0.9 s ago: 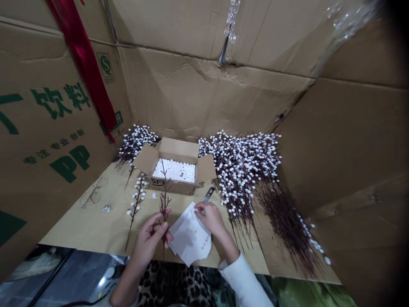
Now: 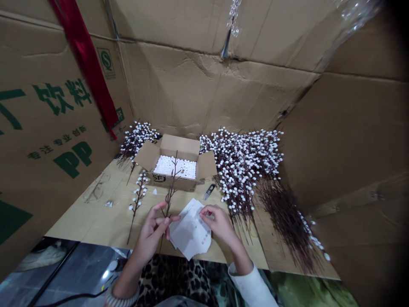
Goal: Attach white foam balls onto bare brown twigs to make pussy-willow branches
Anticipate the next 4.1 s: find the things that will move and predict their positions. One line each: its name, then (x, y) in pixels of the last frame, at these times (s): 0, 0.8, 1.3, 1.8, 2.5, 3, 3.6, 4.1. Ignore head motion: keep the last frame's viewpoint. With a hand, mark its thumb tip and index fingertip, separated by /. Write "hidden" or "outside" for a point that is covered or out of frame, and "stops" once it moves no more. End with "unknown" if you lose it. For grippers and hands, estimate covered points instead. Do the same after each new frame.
bare brown twig: (170, 193) (167, 195) (187, 203) (195, 200) (198, 207) (192, 197) (191, 197) (196, 200)
small folded white paper strip: (204, 214) (203, 213) (213, 217) (215, 223) (203, 233) (211, 217) (214, 219) (220, 224)
left hand: (172, 216)/(167, 204) (171, 217)/(165, 223) (183, 223)/(181, 215) (184, 228)/(172, 223) (182, 232)/(167, 227) (176, 231)/(164, 228) (175, 230)/(163, 230) (178, 234)/(161, 229)
right hand: (203, 215)/(199, 217) (206, 212)/(206, 215) (215, 216)/(215, 215) (218, 223)/(213, 224) (217, 237)/(207, 234) (213, 219)/(207, 219) (216, 220)/(211, 220) (226, 226)/(221, 224)

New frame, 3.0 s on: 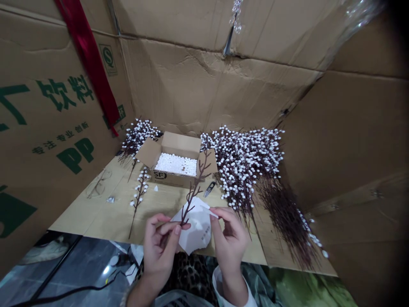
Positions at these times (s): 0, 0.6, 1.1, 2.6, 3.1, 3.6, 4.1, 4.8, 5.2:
small folded white paper strip: (212, 212) (214, 214) (220, 218) (215, 205) (215, 206) (212, 204) (219, 191) (215, 184) (210, 201)
left hand: (177, 225)/(165, 222) (176, 224)/(164, 225) (179, 228)/(162, 223) (174, 232)/(163, 228) (172, 231)/(162, 227) stops
right hand: (213, 214)/(208, 214) (216, 215)/(211, 215) (226, 220)/(221, 217) (217, 209)/(214, 208) (218, 210)/(214, 208) (219, 209)/(213, 207) (225, 197)/(221, 193) (224, 189)/(217, 186) (214, 202)/(210, 202)

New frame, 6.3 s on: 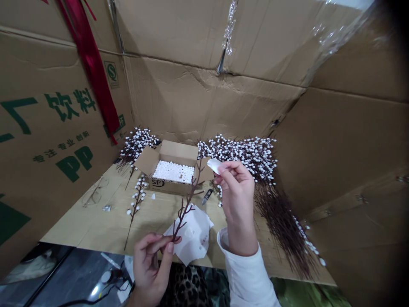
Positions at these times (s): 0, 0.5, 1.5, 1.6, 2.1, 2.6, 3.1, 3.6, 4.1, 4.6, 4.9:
bare brown twig: (187, 205) (180, 198) (179, 193) (179, 193) (178, 193) (176, 193) (175, 194) (178, 196) (176, 195) (177, 194) (171, 192)
small folded white paper strip: (215, 165) (223, 175) (206, 170) (204, 167) (197, 176) (197, 179) (205, 187) (200, 180) (191, 194) (192, 194) (188, 204)
left hand: (168, 243)/(159, 238) (170, 239)/(163, 233) (168, 234)/(164, 232) (168, 234)/(164, 233) (166, 234)/(162, 233) (162, 236)/(160, 236) stops
right hand: (218, 168)/(220, 168) (226, 178)/(227, 176) (212, 175)/(208, 173) (211, 173)/(206, 171) (206, 182)/(199, 180) (207, 184)/(197, 182) (211, 192)/(208, 190) (204, 183)/(202, 182) (201, 197)/(195, 197) (200, 198)/(193, 196) (198, 206)/(191, 206)

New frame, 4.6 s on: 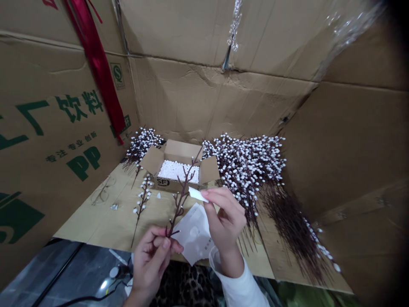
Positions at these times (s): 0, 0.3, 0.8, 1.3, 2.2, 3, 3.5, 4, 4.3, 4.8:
bare brown twig: (182, 194) (176, 191) (180, 194) (181, 196) (178, 195) (167, 186) (168, 180) (155, 180) (163, 168) (176, 149)
small folded white paper strip: (197, 194) (194, 204) (198, 199) (196, 192) (200, 203) hidden hidden hidden hidden hidden
left hand: (167, 237)/(168, 237) (165, 236)/(165, 234) (168, 238)/(168, 237) (166, 242)/(167, 240) (162, 240)/(162, 240) (163, 222)/(161, 218) (165, 214)/(164, 213) (164, 209)/(164, 209) (168, 196)/(171, 197) (180, 172)/(184, 173)
right hand: (205, 198)/(198, 196) (204, 206)/(197, 206) (203, 202)/(203, 199) (200, 193)/(201, 193) (207, 206)/(203, 207) (210, 195)/(203, 188) (183, 180)/(183, 175) (186, 181)/(186, 176) unknown

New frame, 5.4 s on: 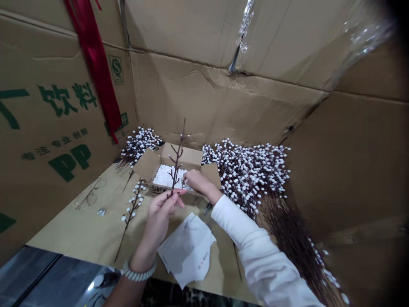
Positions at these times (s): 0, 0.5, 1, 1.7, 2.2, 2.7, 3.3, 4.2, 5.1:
bare brown twig: (178, 160) (171, 163) (171, 164) (203, 153) (228, 149) (233, 157) (233, 161) (232, 153) (235, 150)
white foam ball: hidden (197, 167) (204, 172) (218, 177) (223, 172) (221, 174) (221, 174) hidden (211, 166)
left hand: (178, 194)/(183, 191) (184, 190)/(188, 187) (180, 196)/(185, 194) (205, 179)/(197, 188) (215, 174)/(210, 179) (213, 176)/(210, 182) (214, 179)/(214, 183) (216, 174)/(216, 178) (211, 170)/(213, 172)
right hand: (180, 182)/(181, 177) (191, 166)/(190, 164) (197, 159)/(192, 158) (221, 166)/(218, 182) (229, 162)/(223, 178) (223, 163)/(222, 175) (222, 162)/(221, 171) unknown

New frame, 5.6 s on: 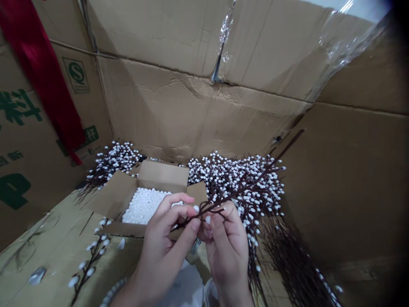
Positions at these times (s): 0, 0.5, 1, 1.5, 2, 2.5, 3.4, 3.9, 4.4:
bare brown twig: (240, 192) (243, 192) (250, 203) (247, 200) (199, 169) (189, 179) (200, 191) (201, 193) (199, 203)
white foam ball: (196, 208) (195, 209) (197, 215) (196, 215) (193, 208) (176, 213) (180, 220) (178, 224) (179, 227)
white foam ball: (208, 219) (208, 219) (208, 224) (206, 224) (198, 209) (186, 229) hidden hidden (171, 228)
white foam ball: hidden hidden hidden hidden (219, 226) (226, 208) (213, 208) (204, 212) (200, 213)
left hand: (193, 217)/(200, 221) (192, 219)/(198, 222) (193, 225)/(201, 226) (192, 224)/(200, 228) (189, 209)/(193, 207) (192, 203)/(189, 222) (197, 211)/(198, 227) (194, 214)/(190, 232) (192, 214)/(185, 238)
right hand: (214, 210)/(210, 221) (212, 212)/(209, 223) (216, 220)/(206, 228) (213, 217)/(201, 225) (230, 204)/(219, 200) (226, 193)/(224, 193) (218, 201)/(215, 208) (206, 202)/(210, 214) (201, 206)/(206, 211)

